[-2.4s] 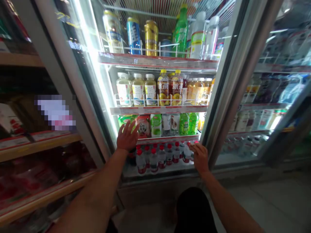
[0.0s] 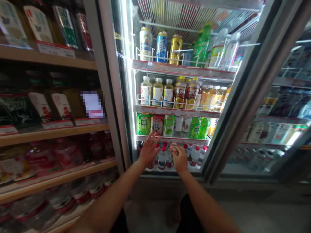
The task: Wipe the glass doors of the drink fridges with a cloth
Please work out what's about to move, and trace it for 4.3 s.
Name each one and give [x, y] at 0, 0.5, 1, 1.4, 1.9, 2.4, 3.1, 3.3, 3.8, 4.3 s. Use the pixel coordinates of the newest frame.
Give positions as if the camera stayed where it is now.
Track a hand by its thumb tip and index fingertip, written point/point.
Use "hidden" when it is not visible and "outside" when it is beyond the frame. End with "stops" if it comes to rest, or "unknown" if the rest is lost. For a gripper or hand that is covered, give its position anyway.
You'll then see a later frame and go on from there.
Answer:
small beige cloth: [173, 148] [150, 148] [143, 137] [140, 126] [145, 122] [146, 104] [153, 102] [154, 92] [162, 99] [172, 106]
left hand: [158, 145]/[160, 135] [149, 151]/[147, 143] [145, 148]/[145, 139] [142, 136]/[146, 126] [144, 133]/[152, 124] [149, 118]/[154, 109] [151, 110]/[157, 101] [152, 105]/[157, 95] [163, 106]/[168, 99] [170, 110]/[176, 104]
right hand: [173, 150]/[171, 147] [185, 141]/[186, 135] [197, 127]/[208, 120] [199, 124]/[209, 115] [192, 114]/[202, 105] stops

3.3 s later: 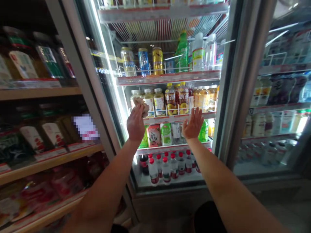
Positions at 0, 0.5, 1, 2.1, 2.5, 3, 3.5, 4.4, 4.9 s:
small beige cloth: [141, 106] [150, 110] [162, 116] [168, 109] [196, 114] [209, 108] [214, 98] [199, 87] hidden
left hand: [141, 119]/[144, 108] [152, 118]/[156, 109] [161, 120]/[166, 113] [164, 123]/[162, 108] [141, 129]/[138, 118] stops
right hand: [186, 119]/[193, 109] [186, 119]/[193, 109] [185, 120]/[192, 109] [171, 122]/[165, 113] [200, 120]/[193, 113] [212, 115]/[209, 109] [212, 108]/[211, 99] [197, 99]/[193, 89] unknown

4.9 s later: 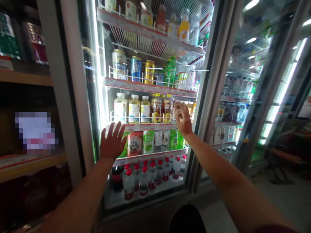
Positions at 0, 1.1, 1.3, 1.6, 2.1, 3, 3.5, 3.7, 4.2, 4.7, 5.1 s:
small beige cloth: hidden [177, 98] [163, 104] [162, 94] [139, 91] [150, 71] [190, 80] [195, 84] [140, 74] [128, 100] [187, 91]

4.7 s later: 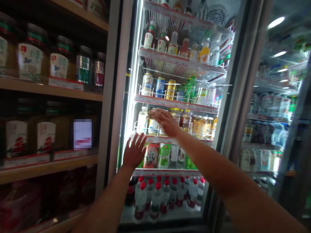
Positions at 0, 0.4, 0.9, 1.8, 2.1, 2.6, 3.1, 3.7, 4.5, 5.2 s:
small beige cloth: [153, 113] [209, 106] [170, 117] [186, 126] [203, 123] [210, 134] [209, 135] [169, 126] [145, 139] [138, 144]
left hand: [145, 147]/[147, 136] [146, 147]/[146, 136] [146, 147]/[146, 136] [145, 146]/[146, 136] [145, 146]/[147, 136] [145, 146]/[147, 136] [145, 147]/[147, 136] [145, 147]/[146, 136] [154, 155]/[153, 143] [139, 151]/[143, 142]
right hand: [159, 121]/[150, 115] [207, 112]/[205, 103] [171, 125]/[167, 116] [190, 130]/[184, 122] [202, 130]/[200, 120] [209, 137]/[211, 127] [205, 139]/[208, 129] [168, 136]/[163, 126] [149, 148]/[150, 131] [188, 152]/[189, 142]

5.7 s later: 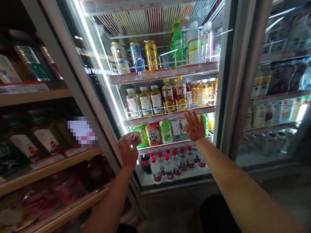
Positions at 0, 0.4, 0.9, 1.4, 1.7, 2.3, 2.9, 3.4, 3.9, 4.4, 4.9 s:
small beige cloth: [135, 138] [136, 137] [142, 145] [143, 148] [135, 134] [147, 145] [147, 133] [150, 132] [171, 148] [188, 139] [187, 138]
left hand: [133, 137]/[133, 132] [133, 138]/[134, 133] [138, 142]/[138, 138] [139, 145]/[140, 142] [133, 137]/[132, 133] [143, 142]/[144, 138] [145, 136]/[146, 130] [149, 134]/[151, 129] [169, 149]/[169, 143] [146, 146]/[142, 136] [147, 145]/[143, 136]
right hand: [186, 124]/[184, 114] [186, 124]/[184, 114] [186, 124]/[185, 114] [186, 124]/[185, 114] [186, 124]/[185, 114] [186, 124]/[185, 114] [186, 124]/[184, 114] [185, 128]/[183, 117] [171, 151]/[170, 141] [192, 138]/[185, 130] [187, 141]/[186, 131]

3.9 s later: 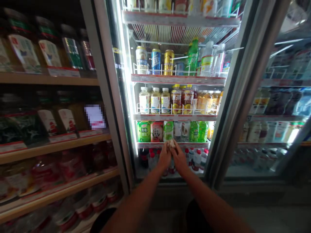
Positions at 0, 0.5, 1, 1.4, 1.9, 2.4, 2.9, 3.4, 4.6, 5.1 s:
small beige cloth: [172, 145] [188, 139] [187, 139] [196, 136] [205, 142] [211, 148] [192, 148] [177, 146] [168, 138] [160, 143]
left hand: [170, 146]/[170, 141] [150, 140]/[147, 130] stops
right hand: [171, 147]/[172, 139] [192, 139]/[187, 131] [186, 141]/[188, 132] [196, 141]/[194, 134] [205, 145]/[207, 136] [210, 146]/[216, 139] [193, 149]/[193, 140] [182, 149]/[175, 142] [171, 145]/[165, 138] [166, 147]/[158, 141]

